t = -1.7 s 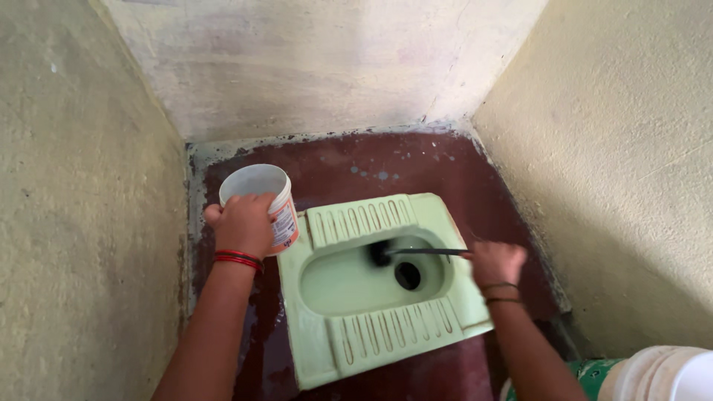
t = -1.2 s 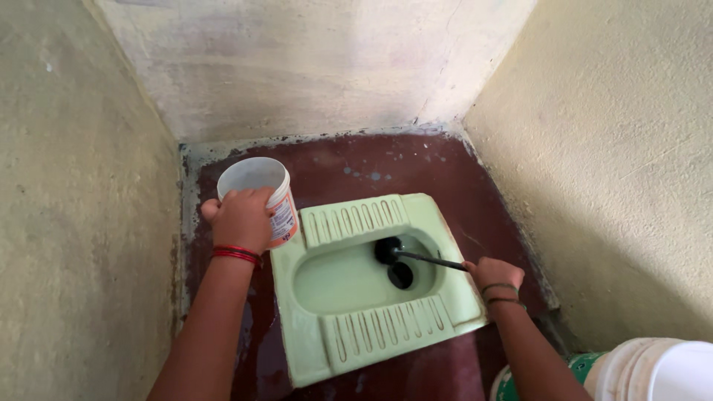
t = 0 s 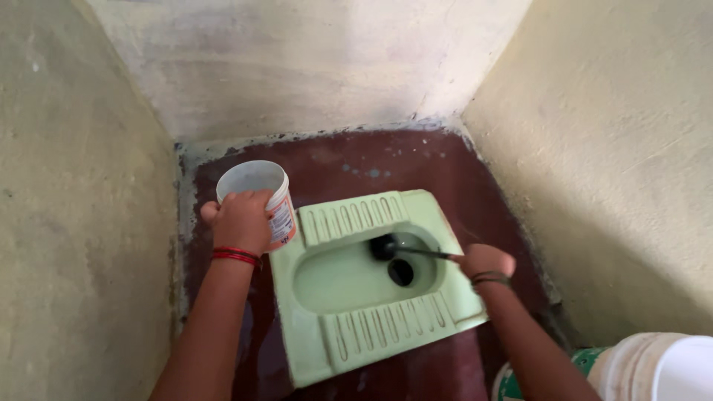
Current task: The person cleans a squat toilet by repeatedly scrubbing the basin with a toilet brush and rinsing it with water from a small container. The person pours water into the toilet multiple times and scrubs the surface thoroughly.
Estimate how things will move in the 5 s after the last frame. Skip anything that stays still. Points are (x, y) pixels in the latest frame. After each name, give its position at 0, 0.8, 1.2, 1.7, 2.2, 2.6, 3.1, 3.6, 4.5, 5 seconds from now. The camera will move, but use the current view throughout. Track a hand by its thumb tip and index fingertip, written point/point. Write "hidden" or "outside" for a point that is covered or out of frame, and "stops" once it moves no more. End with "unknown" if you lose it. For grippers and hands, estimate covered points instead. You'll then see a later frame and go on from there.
small white plastic tub with orange label: (260, 199) (249, 201) (259, 202) (255, 200) (254, 205) (266, 202) (240, 200) (237, 200) (240, 191) (237, 187)
black toilet brush: (409, 250) (424, 251) (340, 271) (390, 254) (435, 252) (346, 270) (347, 221) (474, 206) (350, 220) (414, 204)
left hand: (271, 228)/(271, 205) (254, 212)/(259, 205) (261, 213)/(267, 205) (257, 212)/(263, 202) (261, 215)/(265, 204) (272, 215)/(276, 205) (246, 210)/(249, 200) (243, 210)/(245, 199) (245, 201)/(249, 193) (244, 199)/(248, 189)
right hand: (452, 256)/(475, 265) (462, 260)/(488, 266) (391, 271)/(413, 272) (433, 260)/(456, 265) (470, 261)/(495, 269) (401, 268)/(423, 267) (403, 256)/(413, 253) (468, 249)/(470, 256) (403, 268)/(405, 263) (440, 255)/(441, 251)

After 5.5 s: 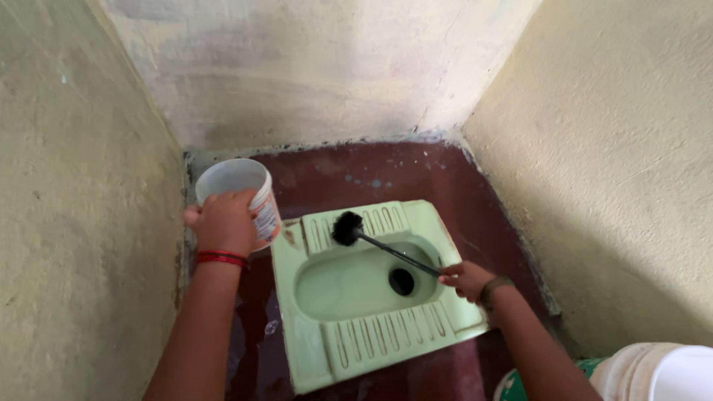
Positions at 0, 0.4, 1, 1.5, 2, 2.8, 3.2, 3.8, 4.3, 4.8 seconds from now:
small white plastic tub with orange label: (242, 199) (249, 200) (247, 202) (243, 208) (240, 215) (221, 190) (246, 176) (201, 153) (194, 171) (182, 170)
black toilet brush: (375, 243) (375, 236) (374, 245) (313, 242) (466, 202) (462, 181) (286, 253) (308, 224) (277, 287) (293, 329)
left hand: (249, 214)/(255, 203) (255, 213)/(258, 202) (256, 214)/(259, 204) (252, 220)/(254, 211) (245, 232)/(245, 219) (232, 216)/(234, 200) (257, 200)/(258, 185) (215, 180)/(219, 167) (202, 184)/(203, 166) (197, 186)/(197, 169)
right hand: (444, 276)/(440, 271) (427, 266)/(429, 264) (420, 272)/(426, 275) (373, 280)/(361, 261) (454, 244)/(457, 232) (446, 224)/(449, 221) (332, 275)/(319, 257) (360, 270)/(357, 263) (358, 296)/(342, 284) (377, 290)/(355, 283)

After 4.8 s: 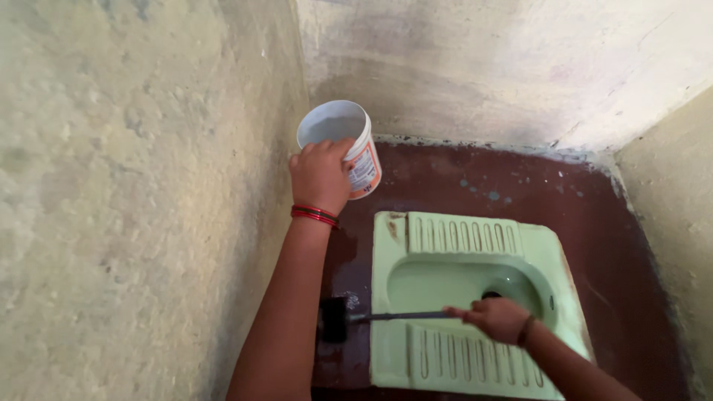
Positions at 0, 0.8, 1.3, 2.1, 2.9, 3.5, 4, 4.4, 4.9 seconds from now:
small white plastic tub with orange label: (342, 146) (372, 149) (375, 168) (387, 182) (389, 176) (391, 180) (378, 183) (385, 190) (390, 194)
black toilet brush: (377, 317) (400, 237) (540, 237) (463, 241) (407, 251) (476, 243) (607, 284) (624, 288) (562, 288)
left hand: (349, 163)/(354, 148) (378, 167)/(382, 154) (378, 186)/(383, 173) (388, 197)/(395, 185) (393, 192)/(398, 182) (395, 205)/(400, 186) (379, 202)/(384, 187) (383, 208)/(388, 192) (390, 211)/(397, 197)
right hand: (472, 312)/(449, 296) (458, 296)/(450, 272) (524, 291)/(529, 289) (486, 312)/(484, 310) (459, 313)/(455, 289) (502, 315)/(501, 296) (589, 333)/(593, 326) (610, 341)/(616, 346) (581, 352)/(582, 331)

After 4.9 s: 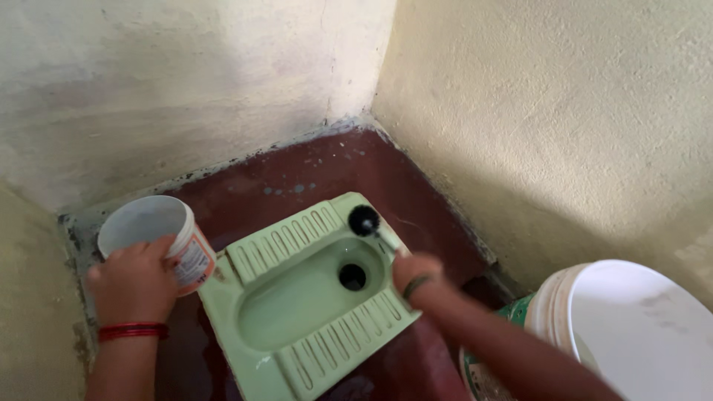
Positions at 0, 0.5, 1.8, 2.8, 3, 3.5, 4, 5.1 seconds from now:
small white plastic tub with orange label: (159, 244) (150, 244) (151, 249) (167, 242) (162, 245) (158, 246) (149, 247) (137, 238)
black toilet brush: (375, 232) (394, 239) (452, 272) (365, 256) (364, 234) (274, 238) (393, 196) (249, 276)
left hand: (170, 260)/(170, 242) (158, 260)/(156, 248) (161, 265)/(157, 248) (173, 257)/(175, 243) (175, 258)/(175, 241) (171, 260)/(172, 241) (161, 261)/(161, 243) (153, 252)/(157, 237)
right hand: (408, 274)/(404, 256) (425, 247)/(425, 244) (496, 292)/(492, 290) (403, 259)/(403, 255) (415, 238)/(406, 230) (335, 290)/(319, 264) (402, 253)/(406, 234) (330, 306)/(311, 287)

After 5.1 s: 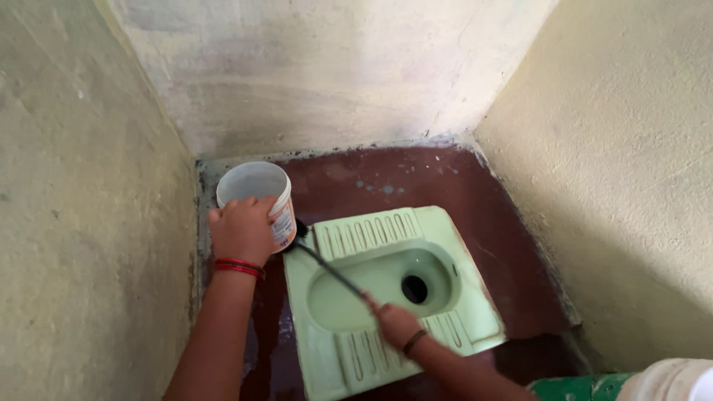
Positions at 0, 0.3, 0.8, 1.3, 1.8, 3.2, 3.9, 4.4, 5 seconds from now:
small white plastic tub with orange label: (260, 203) (257, 204) (252, 203) (241, 201) (227, 193) (256, 187) (271, 192) (264, 189) (266, 195)
black toilet brush: (320, 262) (479, 223) (316, 232) (337, 202) (443, 182) (370, 251) (359, 229) (367, 250) (367, 231)
left hand: (269, 218)/(274, 206) (274, 225)/(269, 206) (263, 217)/(266, 206) (249, 216)/(253, 206) (243, 219)/(245, 199) (273, 210)/(276, 194) (288, 215)/(288, 203) (276, 209)/(285, 196) (286, 220)/(284, 201)
right hand: (387, 313)/(373, 289) (479, 273)/(487, 264) (378, 290)/(370, 265) (358, 259)/(361, 264) (441, 234)/(440, 229) (399, 289)/(406, 293) (391, 278)/(397, 278) (395, 291)/(400, 285) (400, 280)/(401, 271)

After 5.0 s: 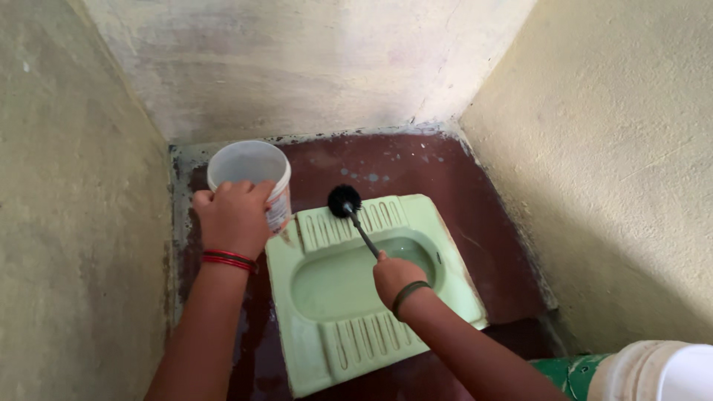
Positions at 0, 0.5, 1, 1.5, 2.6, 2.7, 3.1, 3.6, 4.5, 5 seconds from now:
small white plastic tub with orange label: (252, 183) (254, 181) (254, 183) (244, 182) (234, 187) (235, 181) (240, 182) stops
black toilet brush: (356, 222) (356, 236) (354, 225) (355, 211) (295, 242) (294, 250) (297, 240) (437, 215) (355, 294) (335, 302)
left hand: (274, 210)/(271, 189) (278, 207)/(274, 193) (276, 205)/(275, 191) (268, 204)/(265, 186) (259, 205)/(255, 188) (263, 207)/(257, 188) (257, 197)/(260, 188) (263, 209)/(266, 192) (270, 216)/(265, 197) (256, 198)/(264, 194)
right hand: (390, 272)/(390, 262) (390, 273)/(392, 273) (386, 274)/(386, 263) (388, 259)/(391, 248) (345, 280)/(334, 261) (353, 282)/(339, 266) (349, 282)/(346, 270) (470, 261)/(472, 251) (423, 283)/(440, 277) (398, 296)/(416, 290)

